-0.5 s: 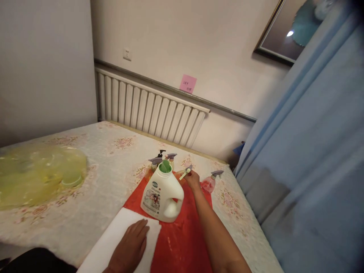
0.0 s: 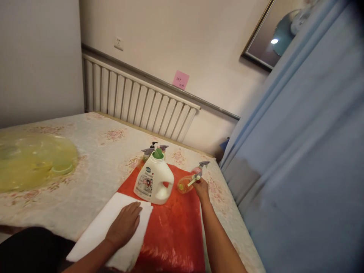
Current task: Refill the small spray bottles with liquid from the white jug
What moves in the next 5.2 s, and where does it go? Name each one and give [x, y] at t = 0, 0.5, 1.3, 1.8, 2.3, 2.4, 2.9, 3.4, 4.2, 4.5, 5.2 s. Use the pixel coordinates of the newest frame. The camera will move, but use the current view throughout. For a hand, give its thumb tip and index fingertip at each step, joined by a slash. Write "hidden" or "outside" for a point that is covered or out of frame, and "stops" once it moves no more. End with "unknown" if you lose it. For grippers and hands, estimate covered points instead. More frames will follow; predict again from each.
small clear yellow spray bottle: [185, 184] [174, 214] [159, 221] [158, 222] stops
grey and pale green trigger spray head: [196, 177] [189, 203] [168, 211] [168, 211] [169, 211] [169, 211] [171, 213] stops
left hand: [138, 215]/[142, 209] [138, 215]/[143, 210] [159, 239]/[160, 207] [158, 237]/[161, 210] stops
right hand: [192, 179]/[192, 179] [181, 207]/[182, 204] [164, 216]/[164, 215] [165, 213]/[167, 208] [166, 212]/[167, 210] [165, 213]/[166, 211] [168, 215]/[167, 208] [168, 215]/[167, 208] [166, 218]/[166, 208] stops

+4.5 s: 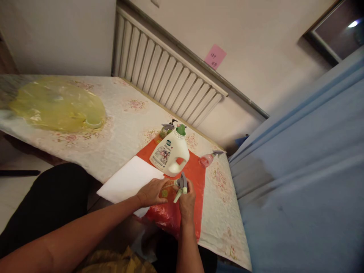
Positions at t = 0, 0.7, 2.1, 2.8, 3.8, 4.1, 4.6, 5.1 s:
grey and pale green trigger spray head: [183, 184] [183, 185] [183, 184] [194, 181] [186, 183] stops
right hand: [177, 185]/[180, 181] [178, 187]/[179, 179] [175, 184]/[180, 177] [187, 179]/[193, 170] [181, 183]/[183, 177] [182, 185]/[183, 177] stops

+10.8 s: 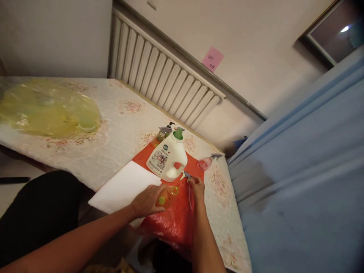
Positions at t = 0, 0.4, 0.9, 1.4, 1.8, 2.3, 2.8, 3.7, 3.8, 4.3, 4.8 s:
white detergent jug with green spout: [168, 157] [168, 157] [166, 157] [182, 147] [209, 166] [217, 201] [204, 195] [175, 177] [176, 178] [174, 181] [175, 181]
small clear yellow spray bottle: [168, 196] [167, 197] [167, 197] [167, 198] [167, 197] [167, 195] [163, 168] [154, 163] stops
left hand: [162, 210]/[167, 186] [162, 211]/[167, 187] [163, 214]/[167, 188] [163, 213]/[167, 188] [163, 210]/[167, 187] [162, 206]/[167, 186] [160, 177]/[162, 161] unknown
right hand: [190, 176]/[191, 176] [181, 168]/[182, 163] [176, 163]/[178, 165] [193, 155]/[196, 158] [221, 173]/[226, 177] [231, 205]/[236, 213] [218, 198]/[224, 204] [192, 177]/[194, 180] [192, 178]/[194, 180] [190, 178]/[193, 180] [188, 177]/[192, 179]

